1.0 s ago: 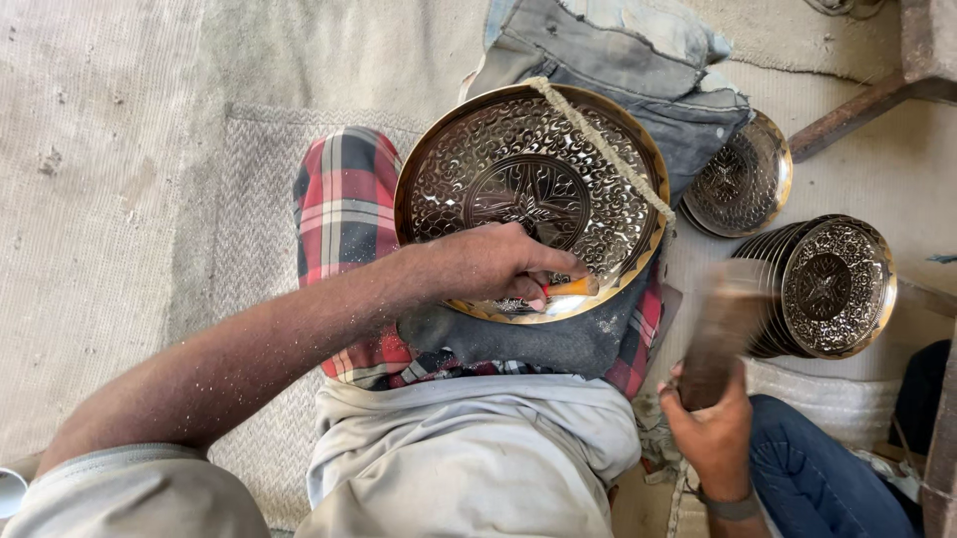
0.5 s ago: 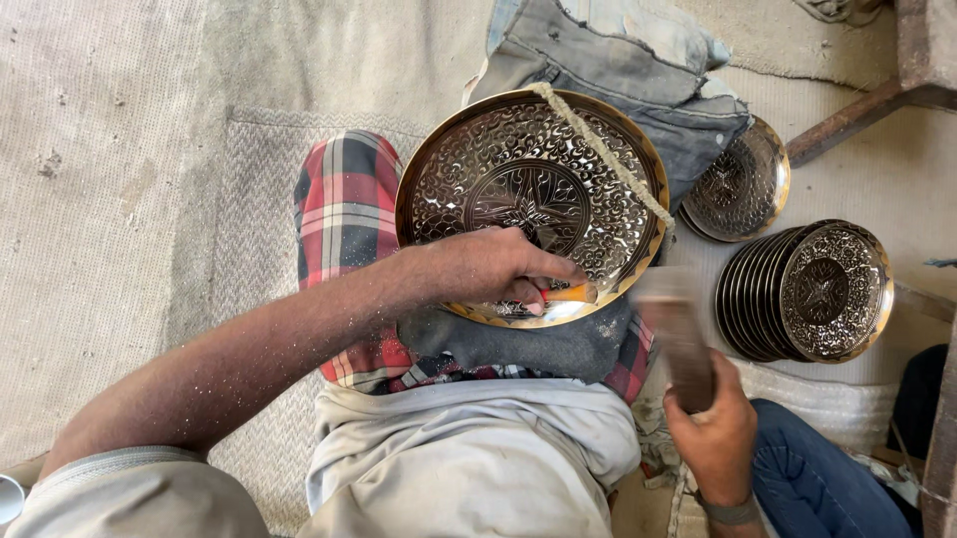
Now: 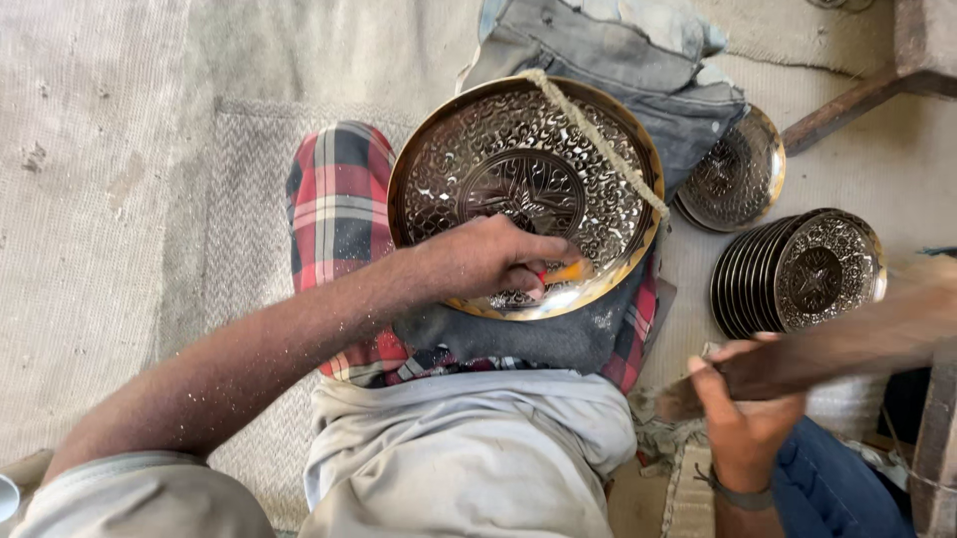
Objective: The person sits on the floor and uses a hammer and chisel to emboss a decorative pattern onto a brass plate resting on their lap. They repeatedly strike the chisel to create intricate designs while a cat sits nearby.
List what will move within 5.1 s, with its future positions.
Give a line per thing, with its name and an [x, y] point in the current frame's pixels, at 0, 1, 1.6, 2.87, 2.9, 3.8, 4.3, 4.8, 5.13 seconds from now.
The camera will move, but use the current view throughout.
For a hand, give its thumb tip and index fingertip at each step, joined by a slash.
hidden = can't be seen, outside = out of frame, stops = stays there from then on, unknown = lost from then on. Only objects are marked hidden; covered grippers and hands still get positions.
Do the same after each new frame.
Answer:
wooden block mallet: [815, 353] [751, 306] [861, 319] [664, 311] [678, 313] [761, 338] [683, 332] [729, 322] [671, 323]
left hand: [541, 303]/[580, 261] [539, 294]/[573, 252] [540, 287]/[571, 245] [538, 290]/[577, 249] [539, 289]/[577, 248] [544, 297]/[594, 269] [544, 302]/[599, 280] stops
right hand: [690, 371]/[743, 331] [689, 365]/[722, 315] [716, 356]/[756, 321] [690, 367]/[723, 323] [691, 367]/[724, 324] [671, 363]/[721, 330] [667, 374]/[709, 343] [669, 366]/[705, 336] [671, 369]/[713, 337]

